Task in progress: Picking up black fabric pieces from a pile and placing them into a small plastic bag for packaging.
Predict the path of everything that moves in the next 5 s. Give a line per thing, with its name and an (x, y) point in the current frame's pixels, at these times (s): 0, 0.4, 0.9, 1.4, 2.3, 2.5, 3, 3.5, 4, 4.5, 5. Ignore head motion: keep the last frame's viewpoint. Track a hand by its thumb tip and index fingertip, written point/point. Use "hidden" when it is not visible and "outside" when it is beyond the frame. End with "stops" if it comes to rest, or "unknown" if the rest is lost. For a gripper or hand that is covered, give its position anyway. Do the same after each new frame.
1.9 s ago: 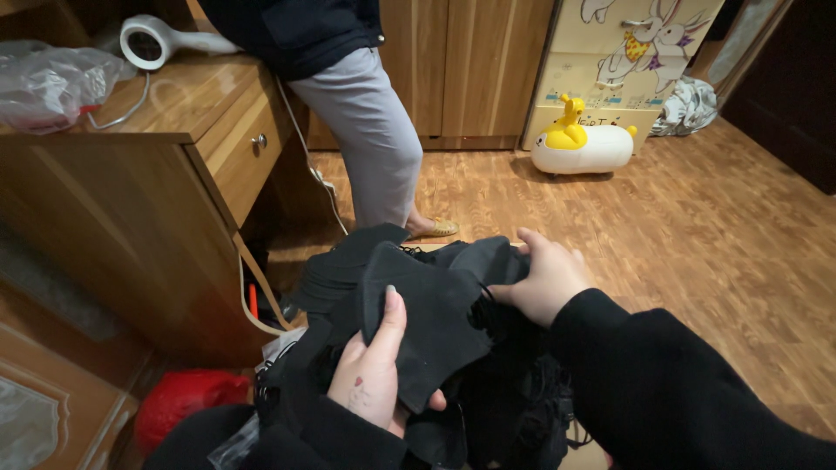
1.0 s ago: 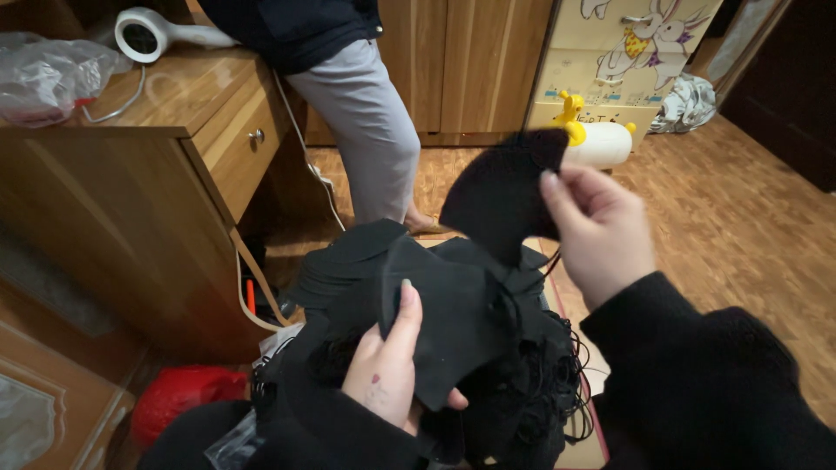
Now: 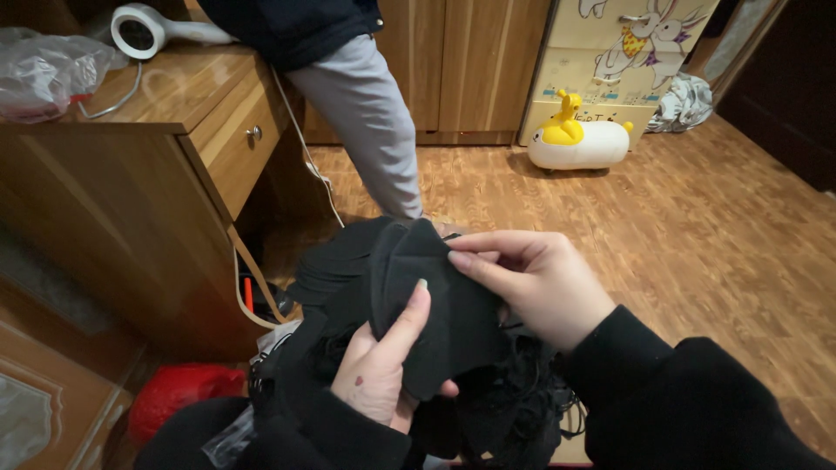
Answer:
stack of black fabric masks: (425, 311) (439, 309) (440, 310) (431, 293) (421, 273) (434, 253) (461, 265) (461, 268) (460, 268) stops
left hand: (425, 284)/(446, 298) (444, 292)/(456, 300) (468, 309)/(469, 329) (449, 293)/(459, 337) (422, 265)/(435, 293) (450, 265)/(446, 275) (471, 292)/(460, 277) (471, 298)/(460, 285) (467, 300)/(458, 280) (465, 304)/(454, 278) (458, 299)/(458, 275)
right hand: (456, 261)/(446, 253) (453, 263)/(441, 251) (441, 252)/(417, 225) (418, 291)/(411, 212) (469, 261)/(465, 211) (432, 253)/(451, 188) (436, 273)/(446, 214) (440, 280)/(448, 216) (440, 283)/(447, 218) (438, 286)/(444, 218) (439, 290)/(442, 213)

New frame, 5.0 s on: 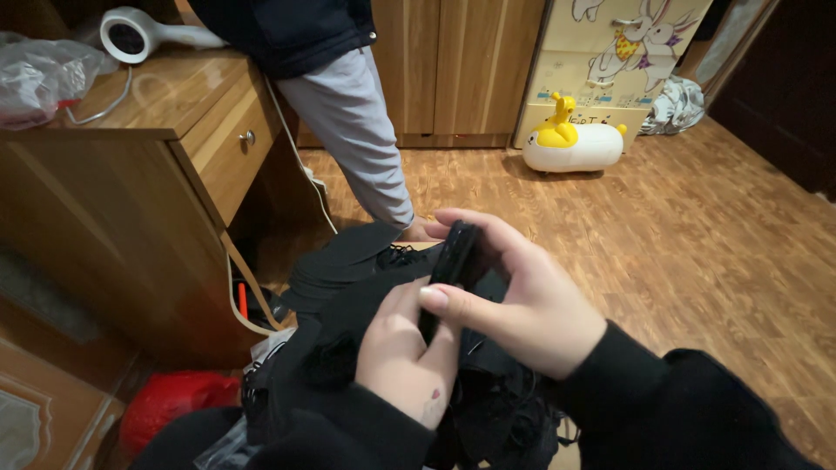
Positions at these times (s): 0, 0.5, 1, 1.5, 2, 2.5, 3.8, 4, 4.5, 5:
stack of black fabric masks: (447, 274) (499, 260) (505, 261) (496, 266) (495, 265) (490, 269) (470, 277) (463, 299) (489, 234) (507, 279)
small clear plastic bag: (226, 446) (226, 446) (226, 446) (226, 446) (226, 446) (238, 466) (97, 365) (313, 311) (397, 239) (425, 271)
left hand: (451, 304)/(451, 280) (425, 305)/(434, 308) (143, 381)/(165, 377) outside unknown
right hand: (431, 296)/(435, 218) (520, 241)/(494, 226) (533, 228)/(510, 237) (522, 232)/(500, 239) (520, 233)/(498, 239) (515, 237)/(491, 246) (502, 235)/(477, 245) (489, 245)/(439, 242) (522, 200)/(497, 214) (536, 235)/(509, 248)

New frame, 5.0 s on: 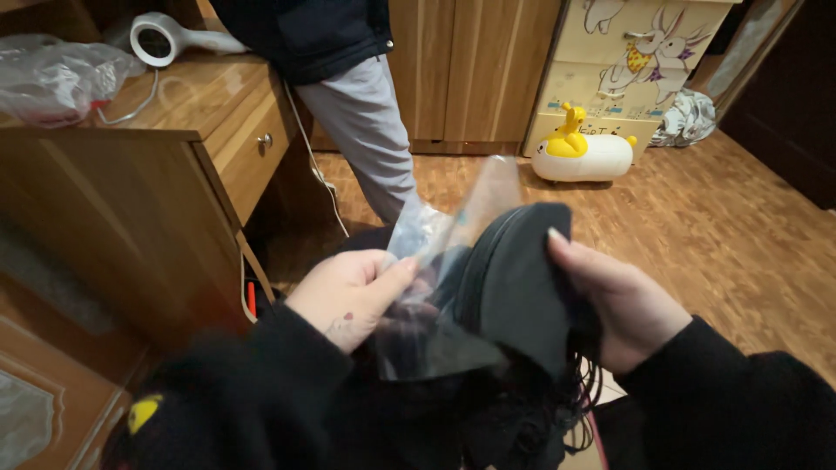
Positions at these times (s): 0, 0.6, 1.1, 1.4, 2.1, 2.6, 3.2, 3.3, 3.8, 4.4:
stack of black fabric masks: (520, 285) (511, 261) (492, 302) (485, 314) (489, 327) (501, 333) (518, 306) (513, 309) (472, 341) (467, 352)
small clear plastic bag: (441, 274) (447, 238) (434, 262) (431, 288) (430, 303) (428, 313) (336, 151) (353, 108) (446, 259) (465, 266)
left hand: (418, 257)/(420, 291) (404, 210)/(394, 202) (409, 287)/(403, 245) (411, 294)/(405, 258) (370, 279)/(388, 276) (392, 275)/(409, 275) (253, 158)/(302, 144) (323, 175)/(347, 148) (444, 289)/(468, 283) (446, 292)/(469, 286)
right hand: (550, 243)/(522, 255) (539, 227)/(522, 237) (528, 266)/(502, 265) (522, 279)/(499, 275) (519, 289)/(496, 285) (529, 297)/(505, 290) (542, 281)/(516, 271) (532, 296)/(507, 276) (487, 333)/(466, 304) (480, 348)/(453, 304)

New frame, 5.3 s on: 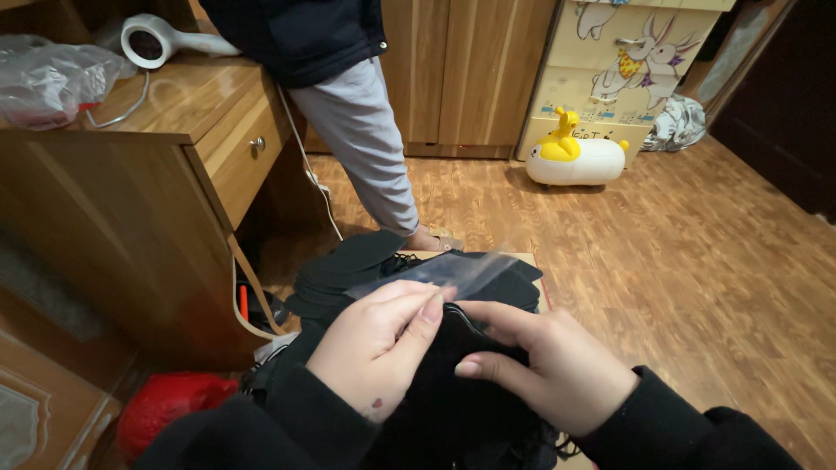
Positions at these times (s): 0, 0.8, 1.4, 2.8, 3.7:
stack of black fabric masks: (457, 366) (452, 368) (450, 362) (453, 287) (492, 300)
small clear plastic bag: (438, 274) (432, 267) (450, 257) (427, 254) (506, 300)
left hand: (439, 304)/(455, 294) (424, 292)/(445, 286) (425, 283)/(449, 278) (464, 313)/(473, 273) (387, 282)/(403, 279)
right hand: (462, 367)/(446, 310) (452, 378)/(441, 292) (450, 367)/(442, 279) (485, 302)/(468, 291) (515, 296)/(495, 243)

